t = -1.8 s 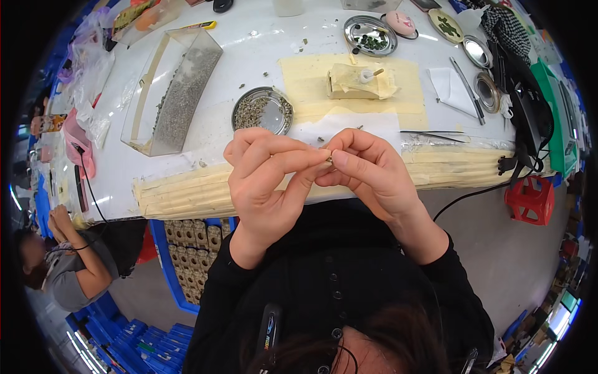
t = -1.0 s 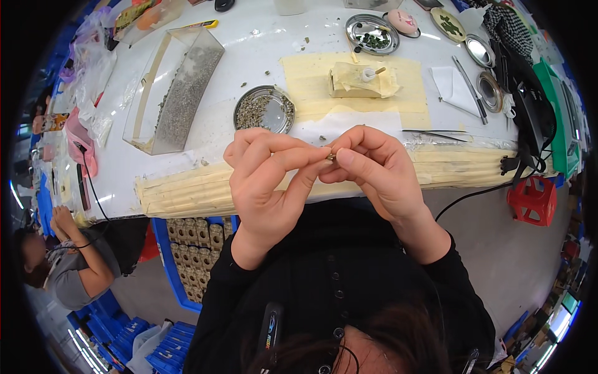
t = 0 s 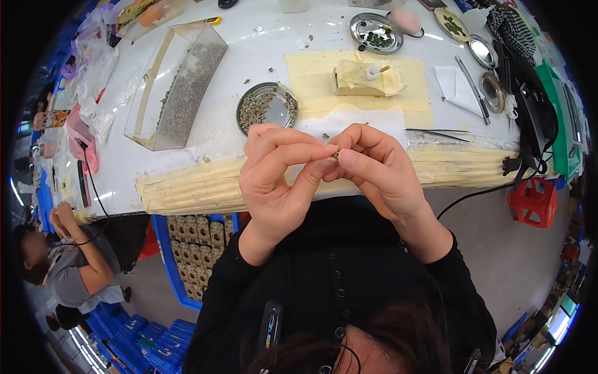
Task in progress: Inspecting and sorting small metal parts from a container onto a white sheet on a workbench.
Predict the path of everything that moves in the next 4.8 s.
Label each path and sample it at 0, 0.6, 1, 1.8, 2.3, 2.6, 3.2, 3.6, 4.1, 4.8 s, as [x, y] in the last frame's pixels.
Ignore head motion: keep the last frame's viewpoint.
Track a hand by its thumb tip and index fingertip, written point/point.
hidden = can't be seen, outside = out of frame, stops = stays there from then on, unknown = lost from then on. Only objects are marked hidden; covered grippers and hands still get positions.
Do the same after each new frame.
small metal part: [335, 155] [335, 152] [355, 176] [388, 167] [440, 107] [442, 102] stops
small metal part: hidden hidden hidden hidden hidden hidden hidden hidden [268, 106] [302, 124]
left hand: [328, 158]/[327, 152] [328, 158]/[328, 150] [351, 180]/[352, 170] [380, 172]/[383, 162] [357, 143]/[351, 108] [252, 123]/[246, 114] [238, 111]/[236, 105] [266, 112]/[261, 108] [262, 109]/[257, 108] [291, 137]/[298, 125]
right hand: [345, 152]/[335, 153] [346, 155]/[339, 150] [362, 170]/[353, 168] [395, 166]/[387, 162] [447, 115]/[451, 114] [454, 111]/[456, 109] [468, 110]/[469, 110] [465, 109]/[466, 110] [454, 115]/[456, 115] [360, 152]/[365, 145]

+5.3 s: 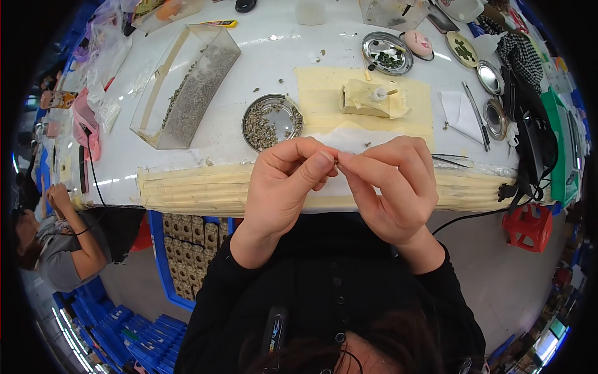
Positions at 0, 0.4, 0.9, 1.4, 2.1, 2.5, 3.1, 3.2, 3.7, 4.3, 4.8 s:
small metal part: [336, 161] [343, 163] [347, 169] [347, 172] [326, 157] [340, 165] [342, 174] [342, 175] [342, 184] [344, 183] [347, 174]
left hand: [323, 156]/[334, 156] [332, 168]/[338, 159] [336, 172]/[335, 160] [339, 175]/[338, 163] [320, 163]/[315, 154] [332, 177]/[328, 169] [333, 181]/[331, 161] [335, 182]/[336, 159] [337, 189]/[341, 175] [337, 190]/[337, 174] [322, 188]/[336, 170]
right hand: [353, 168]/[350, 156] [354, 167]/[358, 159] [351, 173]/[350, 167] [352, 172]/[348, 169] [376, 159]/[377, 152] [345, 168]/[348, 161] [344, 174]/[348, 165] [344, 175]/[348, 166] [344, 187]/[344, 179] [347, 181]/[340, 182] [350, 176]/[348, 173]

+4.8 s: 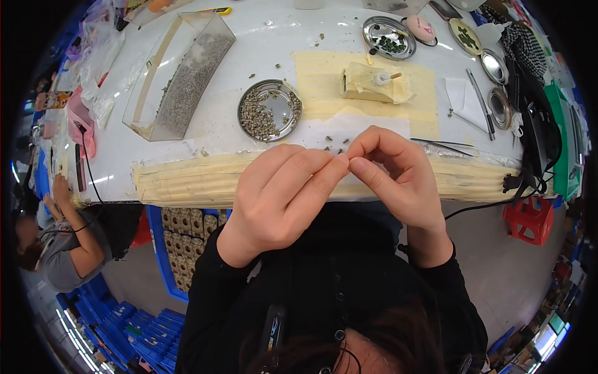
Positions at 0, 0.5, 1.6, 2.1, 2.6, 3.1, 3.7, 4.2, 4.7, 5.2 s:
small metal part: [349, 162] [353, 161] [338, 141] [344, 150] [348, 154] [344, 148] [347, 152] [349, 156] stops
needle applicator with wooden handle: [395, 76] [395, 76] [395, 76] [411, 130] [400, 145] [394, 72] [404, 151] [401, 158] stops
left hand: [323, 177]/[337, 157] [341, 169]/[341, 155] [330, 143]/[329, 135] [335, 153]/[332, 144] [338, 156]/[340, 147] [335, 150]/[332, 142] [335, 157]/[331, 151] [338, 162]/[335, 154] stops
right hand: [352, 164]/[350, 161] [361, 158]/[352, 159] [407, 87]/[413, 80] [410, 130]/[411, 118] [409, 148]/[402, 130] [399, 78]/[405, 71] [410, 155]/[407, 137] [403, 161]/[402, 143] [399, 160]/[400, 146] [403, 157]/[405, 141]

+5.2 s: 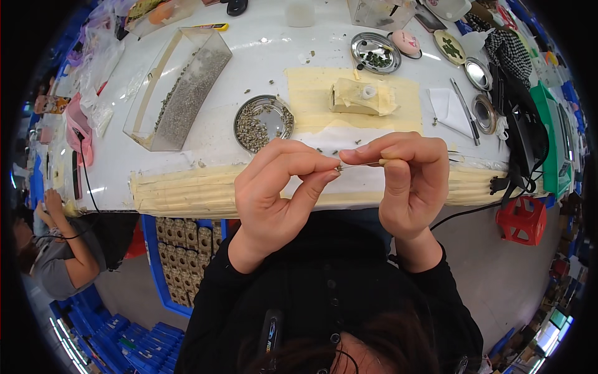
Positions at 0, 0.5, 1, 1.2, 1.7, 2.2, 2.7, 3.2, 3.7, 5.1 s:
needle applicator with wooden handle: [384, 163] [420, 126] [379, 89] stops
left hand: [329, 173]/[327, 163] [329, 165]/[327, 157] [321, 163]/[318, 155] [326, 165]/[324, 157] [327, 173]/[324, 162] [327, 171]/[325, 164] [320, 162]/[325, 155] [319, 166]/[330, 158] [318, 159]/[322, 152] [327, 168]/[327, 162]
right hand: [387, 163]/[389, 149] [424, 124]/[419, 118] [375, 110]/[379, 103] [338, 166]/[338, 165] [341, 165]/[332, 173] [340, 165]/[330, 170] [336, 162]/[336, 159] [344, 166]/[343, 161] [338, 162]/[339, 156] [346, 160]/[336, 166]

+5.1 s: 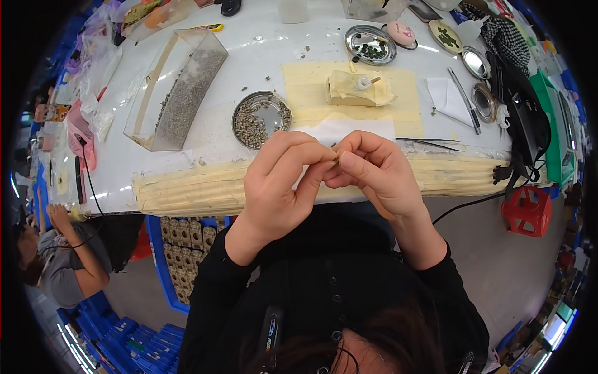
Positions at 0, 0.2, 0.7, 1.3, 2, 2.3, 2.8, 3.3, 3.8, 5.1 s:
small metal part: [337, 160] [340, 164] [331, 150] [340, 159] [333, 153] [338, 151] [338, 161] [338, 156] [338, 170] [337, 163]
right hand: [344, 152]/[335, 158] [346, 153]/[336, 161] [337, 152]/[340, 146] [347, 150]/[336, 155] [338, 154]/[339, 151] [346, 147]/[336, 151] [347, 152]/[335, 159] [347, 157]/[343, 157] [346, 163]/[334, 165] [347, 157]/[335, 159]

